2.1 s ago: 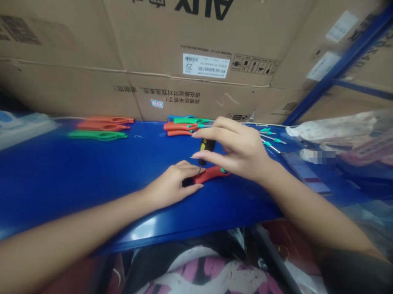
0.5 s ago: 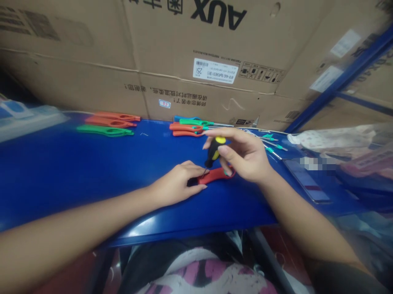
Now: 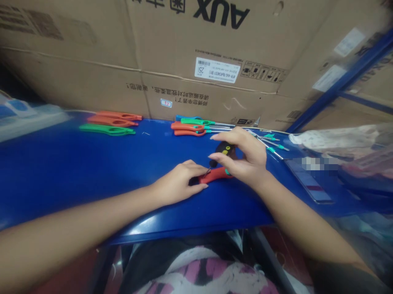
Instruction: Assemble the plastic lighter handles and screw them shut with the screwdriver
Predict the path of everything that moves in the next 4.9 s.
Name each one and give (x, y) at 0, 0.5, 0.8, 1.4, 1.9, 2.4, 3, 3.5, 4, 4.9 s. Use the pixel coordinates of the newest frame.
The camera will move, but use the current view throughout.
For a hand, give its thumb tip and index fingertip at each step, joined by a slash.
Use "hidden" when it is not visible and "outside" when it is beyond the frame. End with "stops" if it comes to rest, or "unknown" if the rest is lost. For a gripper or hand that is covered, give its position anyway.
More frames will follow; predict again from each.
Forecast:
black and yellow screwdriver: (219, 155) (215, 151) (219, 158) (219, 150) (218, 156) (255, 131) (250, 145) hidden hidden hidden
red long-nozzle lighter: (222, 173) (222, 174) (225, 181) (220, 177) (214, 178) (212, 167) (211, 115) (211, 115) (210, 123) (210, 123)
left hand: (207, 186)/(212, 180) (208, 186)/(214, 179) (206, 185)/(212, 181) (207, 185)/(212, 177) (207, 183)/(210, 178) (181, 168)/(185, 162) (187, 122)/(186, 123) (185, 119)/(187, 116) (182, 119)/(182, 115) (197, 137)/(194, 130)
right hand: (212, 154)/(210, 142) (223, 147)/(205, 134) (207, 163)/(206, 154) (212, 154)/(206, 133) (208, 164)/(197, 152) (249, 133)/(247, 134) (254, 155)/(244, 149) (246, 147)/(239, 140) (236, 147)/(234, 142) (233, 149)/(227, 142)

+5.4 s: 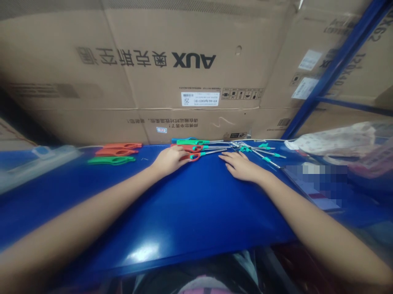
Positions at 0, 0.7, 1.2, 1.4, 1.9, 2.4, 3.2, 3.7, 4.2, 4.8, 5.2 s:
green lighter handle half: (111, 159) (122, 158) (124, 162) (124, 164) (190, 189) (197, 180) (213, 158) (201, 199) (199, 191) stops
green lighter handle half: (111, 162) (122, 160) (124, 165) (124, 166) (191, 193) (197, 183) (197, 174) stops
left hand: (191, 160)/(189, 157) (131, 160)/(128, 156) unknown
right hand: (227, 164)/(218, 158) (224, 166)/(213, 162) (218, 172)/(212, 174) (218, 173)/(212, 175) (203, 204)/(193, 190) (209, 192)/(209, 189) (220, 157)/(223, 156) (211, 190)/(215, 187) (212, 183)/(209, 179) (210, 186)/(205, 183) (210, 182)/(206, 182)

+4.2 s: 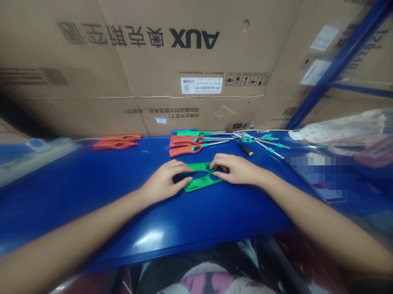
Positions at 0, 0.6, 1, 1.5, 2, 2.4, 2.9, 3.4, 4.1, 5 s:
metal nozzle tube with white wires: hidden hidden hidden hidden hidden (263, 138) (264, 128) stops
left hand: (192, 179)/(195, 173) (190, 179)/(194, 175) (194, 189)/(198, 179) (195, 190)/(199, 180) (194, 190)/(200, 178) (194, 188)/(200, 180) (192, 189)/(199, 180) (195, 186)/(202, 176) (243, 120)/(239, 117) (243, 128)/(245, 128)
right hand: (214, 175)/(211, 171) (213, 177)/(207, 174) (213, 174)/(209, 173) (264, 133)/(261, 124) (265, 147)/(269, 146) (261, 142)/(262, 139) (266, 132)/(266, 129) (264, 128)/(265, 127) stops

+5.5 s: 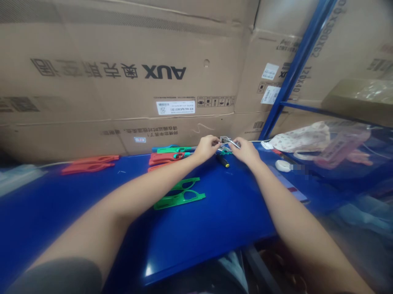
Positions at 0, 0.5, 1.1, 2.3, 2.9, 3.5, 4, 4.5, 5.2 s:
metal nozzle tube with white wires: (234, 143) (238, 140) (214, 152) (189, 189) (188, 195) (191, 193) (192, 195) (192, 196) (190, 198)
right hand: (230, 145)/(232, 146) (233, 138)/(235, 143) (209, 157)/(212, 157) (190, 187)/(187, 191) (190, 195)/(189, 197) (194, 194)/(194, 193) (195, 198)/(195, 197) (196, 197)/(195, 199) (187, 198)/(188, 199)

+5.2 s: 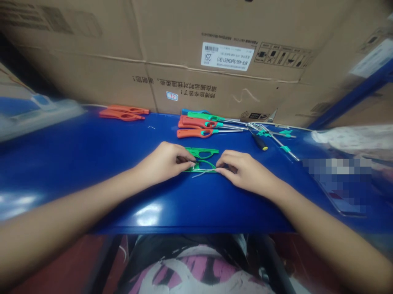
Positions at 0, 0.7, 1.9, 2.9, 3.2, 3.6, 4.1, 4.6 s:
left hand: (195, 164)/(197, 164) (193, 165)/(196, 166) (196, 165)/(198, 165) (193, 166)/(199, 167) (191, 168)/(197, 171) (185, 173)/(191, 166) (191, 175)/(198, 166) (192, 175)/(203, 172)
right hand: (218, 170)/(217, 171) (210, 175)/(208, 171) (211, 170)/(209, 172) stops

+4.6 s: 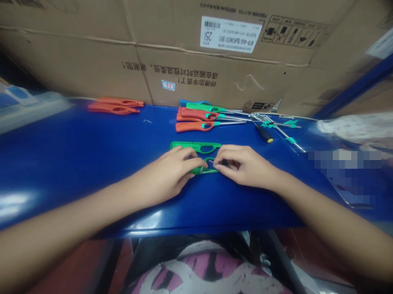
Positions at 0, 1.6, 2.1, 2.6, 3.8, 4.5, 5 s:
metal nozzle tube with white wires: (223, 167) (240, 166) (240, 166) (240, 166) (237, 163) (239, 161) (235, 163)
small teal plastic trigger: hidden (269, 124) (264, 115) (236, 144) (209, 171) (208, 170) (213, 162)
left hand: (195, 172)/(207, 168) (190, 169)/(200, 164) (193, 168)/(204, 161) (199, 170)/(205, 158) (199, 171)/(208, 164) stops
right hand: (217, 166)/(214, 168) (274, 124)/(265, 119) (262, 119)/(263, 120) (238, 144)/(241, 143) (217, 173)/(217, 176) (217, 172)/(215, 173) (221, 165)/(219, 166)

